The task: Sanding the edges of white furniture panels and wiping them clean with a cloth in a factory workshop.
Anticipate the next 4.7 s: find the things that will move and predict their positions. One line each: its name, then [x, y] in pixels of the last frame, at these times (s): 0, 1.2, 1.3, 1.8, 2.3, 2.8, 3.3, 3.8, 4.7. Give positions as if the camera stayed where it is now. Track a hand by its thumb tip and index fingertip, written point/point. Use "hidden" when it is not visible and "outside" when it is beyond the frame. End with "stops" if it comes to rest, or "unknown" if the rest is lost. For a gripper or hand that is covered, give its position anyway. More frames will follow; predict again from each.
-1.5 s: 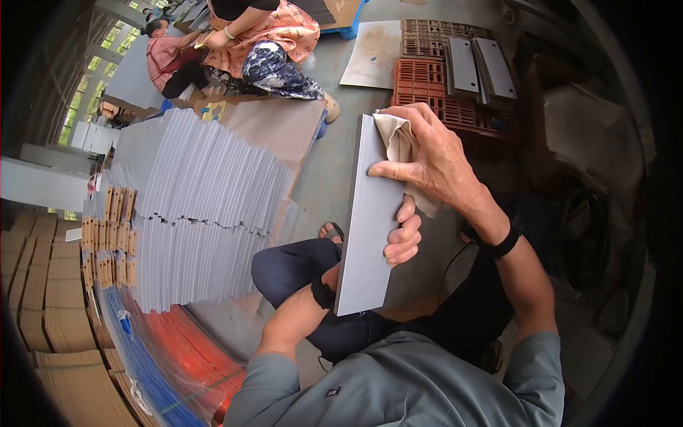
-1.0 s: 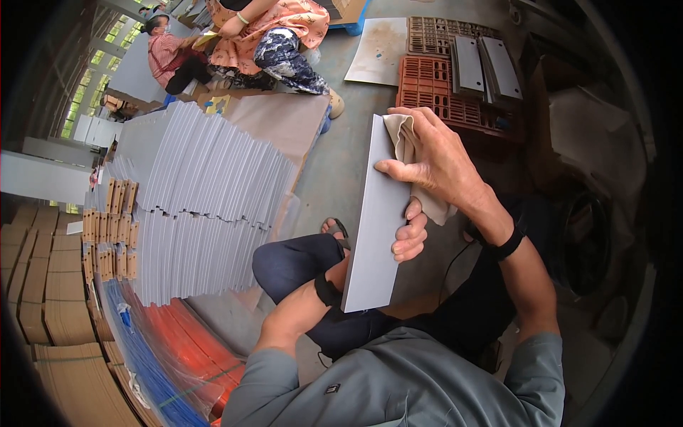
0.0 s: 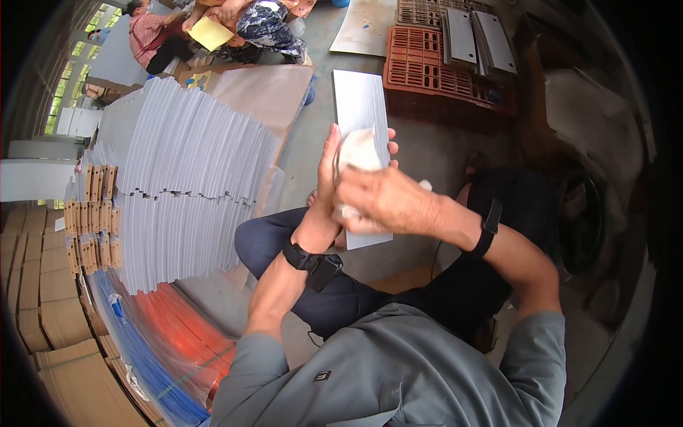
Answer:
gray-white panel with two holes: [363, 144] [378, 190] [389, 191] [367, 130] [336, 120] [313, 137] [304, 138] [309, 133] [304, 138]
beige wiping cloth: [361, 165] [400, 87] [435, 125] [420, 53] stops
blue sanding block: [495, 96] [495, 96] [495, 96] [496, 97] [480, 91] [442, 63] [439, 67] [415, 69] [409, 70]
left hand: [329, 124]/[382, 125] [353, 155]/[399, 160] [362, 164]/[408, 170] [382, 160]/[344, 102] [352, 144]/[311, 89] [334, 159]/[290, 103] [337, 162]/[275, 111] stops
right hand: [349, 217]/[350, 198] [393, 101]/[398, 100] [416, 85]/[421, 91] [496, 101]/[500, 88] [477, 90]/[479, 82] [435, 70]/[434, 53] [433, 69]/[429, 57] [416, 74]/[406, 61] [405, 81]/[410, 54]

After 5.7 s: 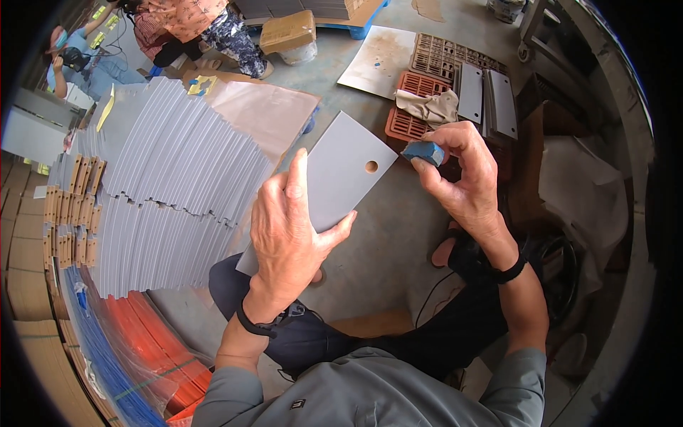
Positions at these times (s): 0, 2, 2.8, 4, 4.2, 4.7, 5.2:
gray-white panel with two holes: hidden [336, 178] [355, 185] [323, 201] [344, 209] [241, 159] [110, 170]
beige wiping cloth: [430, 107] [430, 107] [430, 107] [352, 175] [399, 162] [315, 287] [246, 239]
blue sanding block: [424, 153] [411, 139] [488, 145] [492, 159] stops
right hand: [418, 164]/[428, 140] [410, 157]/[419, 145] [482, 150]/[489, 140] [363, 217]/[361, 206] [421, 127]/[423, 122] [355, 293]/[339, 281] [238, 197]/[256, 195]

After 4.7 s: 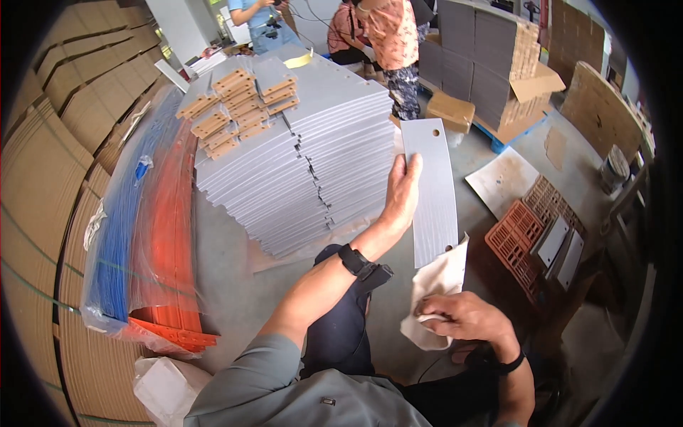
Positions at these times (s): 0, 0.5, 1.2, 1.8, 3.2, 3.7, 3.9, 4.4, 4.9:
gray-white panel with two holes: [433, 190] [333, 114] [274, 74] [264, 68] hidden hidden hidden hidden hidden
beige wiping cloth: [435, 294] [412, 238] [330, 157] [420, 261] [509, 335] [510, 318] [495, 312] [445, 318] [468, 241]
gray-white panel with two holes: [553, 241] [553, 241] [553, 241] [553, 241] [547, 242] [539, 228] [535, 246] [483, 238] [485, 231]
left hand: [417, 159]/[424, 164] [308, 77]/[320, 83] [269, 138]/[278, 130] [292, 141]/[276, 119] [530, 252]/[519, 251] [509, 238]/[504, 241] [490, 259]/[484, 262] [471, 217]/[497, 246] [463, 227]/[476, 232]
right hand: [437, 320]/[432, 306] [411, 210]/[418, 218] [316, 78]/[314, 94] [410, 207]/[408, 218] [513, 311]/[508, 311] [532, 282]/[530, 281] [522, 269]/[515, 265] [473, 268]/[460, 267] [451, 256]/[464, 231]

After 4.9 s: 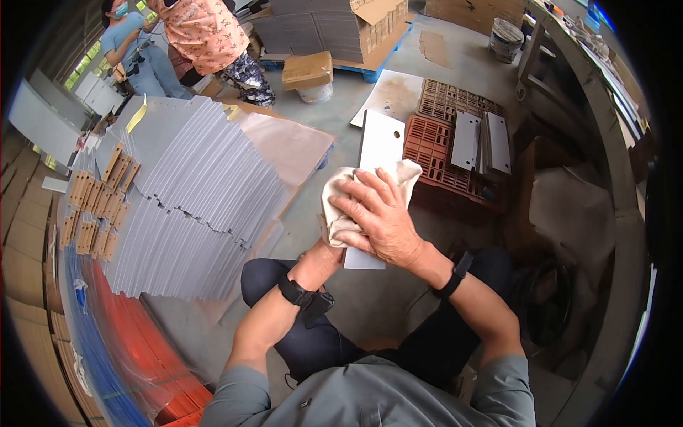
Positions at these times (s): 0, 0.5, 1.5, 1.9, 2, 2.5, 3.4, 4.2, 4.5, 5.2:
beige wiping cloth: [357, 201] [428, 129] [399, 277] [403, 211] [406, 192] [419, 131] [435, 169] stops
blue sanding block: [490, 194] [490, 194] [490, 194] [490, 194] [490, 194] [490, 194] [490, 194] [463, 173] [445, 194] [418, 216]
gray-white panel with two holes: [376, 176] [378, 204] [330, 165] [327, 164] [320, 169] [392, 195] [383, 167] [358, 141] [339, 150] [347, 146]
left hand: [347, 188]/[369, 180] [342, 198]/[389, 212] [289, 157]/[342, 148] [301, 159]/[323, 158] [311, 168]/[330, 168] [380, 206]/[386, 227] [338, 161]/[350, 172] [318, 148]/[339, 132] [300, 155]/[319, 131] [287, 176]/[303, 138]
right hand: [345, 229]/[345, 196] [443, 111]/[436, 118] [382, 302]/[374, 294] [411, 227]/[412, 215] [413, 211]/[416, 197] [412, 121]/[413, 112] [439, 166]/[445, 158] [462, 179]/[463, 172] [446, 196]/[437, 186] [410, 230]/[419, 206]

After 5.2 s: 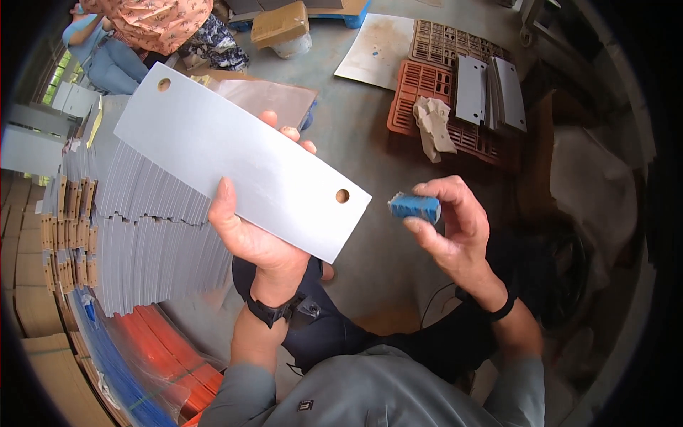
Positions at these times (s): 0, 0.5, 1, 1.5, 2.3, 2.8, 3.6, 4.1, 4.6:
blue sanding block: [414, 207] [397, 214] [395, 215] [399, 205] [507, 139] [515, 124] [492, 140] [495, 139] [497, 135]
gray-white panel with two holes: [243, 165] [243, 162] [251, 162] [256, 166] [368, 187] [395, 218] [414, 231] stops
left hand: [212, 190]/[238, 121] [224, 183]/[246, 114] [225, 180]/[247, 114] [225, 175]/[250, 117] [315, 213]/[392, 191] [359, 238]/[416, 229] [381, 241]/[424, 243] stops
right hand: [404, 226]/[416, 194] [391, 232]/[403, 200] [390, 231]/[402, 200] [391, 226]/[403, 195] [487, 153]/[519, 117] [496, 140]/[516, 99] [472, 154]/[481, 104] stops

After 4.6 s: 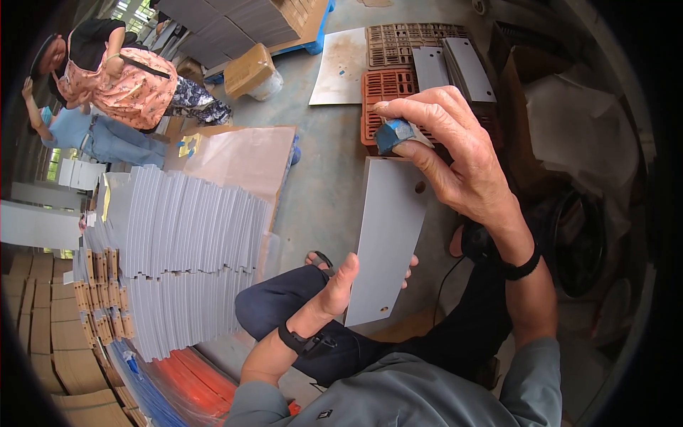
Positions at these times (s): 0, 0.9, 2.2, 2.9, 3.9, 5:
blue sanding block: [396, 135] [391, 148] [477, 102] [481, 134] hidden [459, 133]
gray-white panel with two holes: [384, 241] [388, 244] [342, 213] [326, 181] [283, 215] [308, 200]
left hand: [346, 251]/[406, 251] [345, 252]/[406, 250] [308, 204]/[359, 195] [345, 205]/[300, 182] [305, 217]/[268, 191] [300, 198]/[325, 178]
right hand: [401, 153]/[383, 111] [400, 156]/[382, 120] [477, 111]/[475, 102] [478, 137]/[482, 129] [412, 168]/[408, 161] [369, 151]/[366, 150]

